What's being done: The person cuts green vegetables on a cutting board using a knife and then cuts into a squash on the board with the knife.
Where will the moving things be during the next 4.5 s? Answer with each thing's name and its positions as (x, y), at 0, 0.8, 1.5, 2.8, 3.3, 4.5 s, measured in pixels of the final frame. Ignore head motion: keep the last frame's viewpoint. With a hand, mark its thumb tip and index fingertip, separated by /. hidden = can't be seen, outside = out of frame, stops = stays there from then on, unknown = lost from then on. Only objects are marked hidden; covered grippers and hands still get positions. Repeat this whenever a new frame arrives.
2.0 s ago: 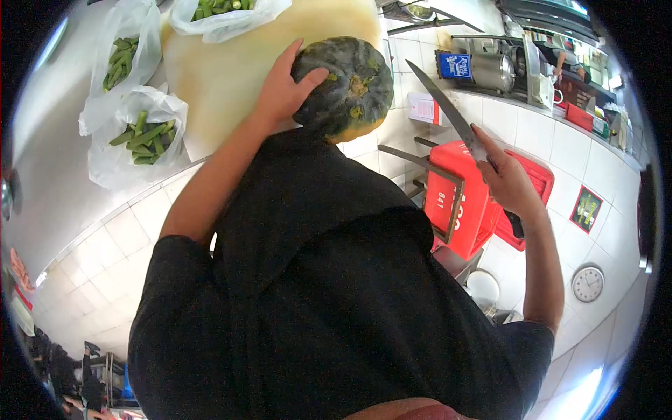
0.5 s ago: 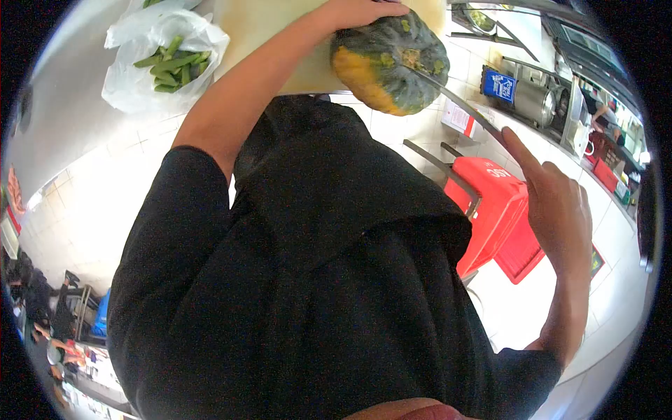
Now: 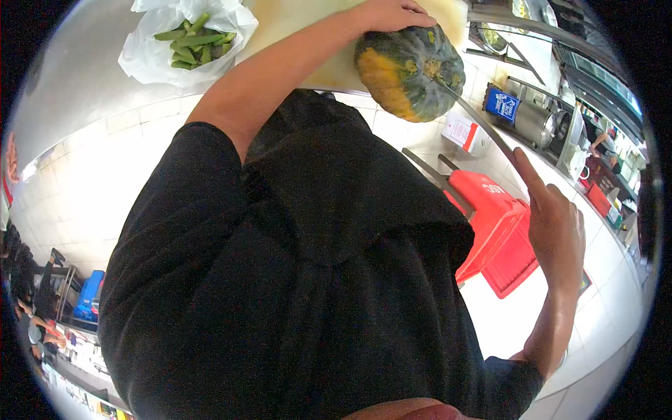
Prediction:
large black-handled knife: (501, 144) (502, 136) (472, 91) (446, 32) (455, 41) (454, 39)
left hand: (431, 25)/(423, 20) (432, 23)/(424, 21) (430, 31)/(419, 14) (401, 32)/(380, 15) (405, 24)/(392, 8) (413, 32)/(409, 4)
right hand: (542, 195)/(521, 151) (545, 191)/(517, 141) (508, 126)/(468, 88) (478, 61)/(479, 55) (447, 79)/(445, 66) (471, 89)/(496, 82)

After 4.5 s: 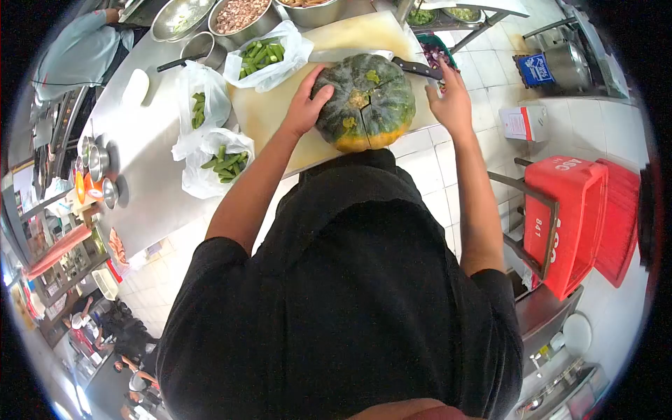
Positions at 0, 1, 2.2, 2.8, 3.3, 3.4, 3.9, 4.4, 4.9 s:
green and yellow squash: (363, 103) (357, 95) (352, 93) (347, 94) (349, 94) (351, 95) (359, 116) (336, 95) (348, 95)
large black-handled knife: (378, 58) (453, 132) (403, 94) (372, 90) (371, 86) (368, 88) (345, 113) (346, 77) (421, 67)
left hand: (332, 87)/(322, 65) (331, 103)/(309, 89) (324, 77)/(315, 63) (323, 78)/(314, 65) (323, 78)/(314, 64) (324, 77)/(317, 64) (332, 102)/(321, 83) (336, 75)/(334, 53) (337, 72)/(337, 54)
right hand: (425, 86)/(442, 60) (432, 168)/(440, 161) (467, 99)/(410, 82) (419, 76)/(368, 73) (402, 67)/(360, 70) (386, 79)/(352, 83) (363, 110)/(364, 105) (366, 79)/(360, 73) (502, 74)/(439, 43)

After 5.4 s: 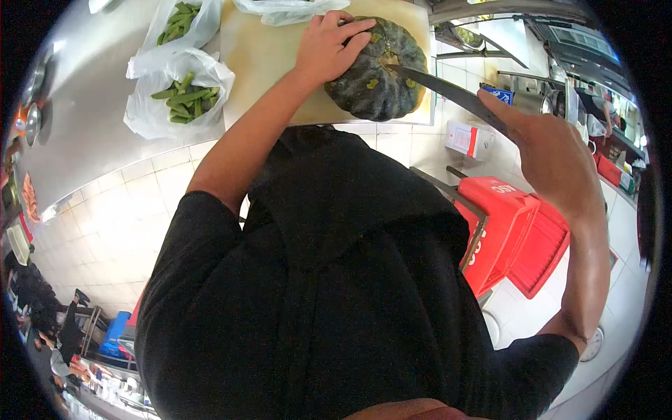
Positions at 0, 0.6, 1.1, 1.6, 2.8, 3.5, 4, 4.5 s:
large black-handled knife: (481, 110) (468, 100) (426, 77) (522, 160) (466, 89) (526, 69) (492, 107) (474, 106)
left hand: (366, 39)/(372, 26) (366, 37)/(371, 24) (361, 38)/(364, 24) (359, 52)/(355, 32) (359, 58)/(350, 34) (362, 63)/(350, 37) (367, 91)/(348, 60) (365, 92)/(348, 59)
right hand: (534, 136)/(488, 94) (522, 118)/(470, 83) (456, 85)/(431, 71) (548, 184)/(531, 141) (527, 113)/(471, 79) (567, 98)/(532, 60) (531, 124)/(501, 90) (508, 119)/(475, 85)

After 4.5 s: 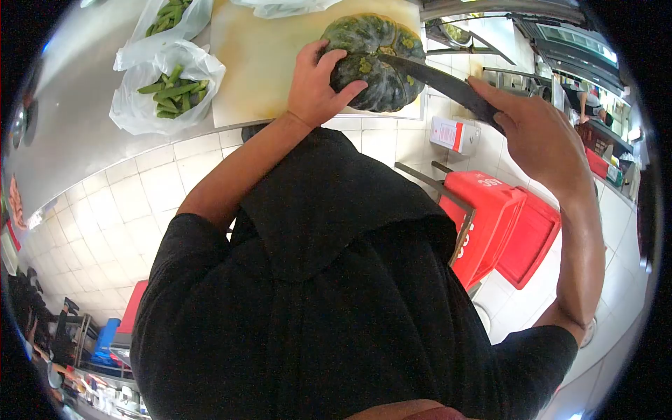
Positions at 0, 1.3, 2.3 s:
large black-handled knife: (472, 100) (504, 75) (489, 136)
right hand: (506, 112)/(474, 79) (555, 109)/(520, 76) (512, 173)/(501, 148)

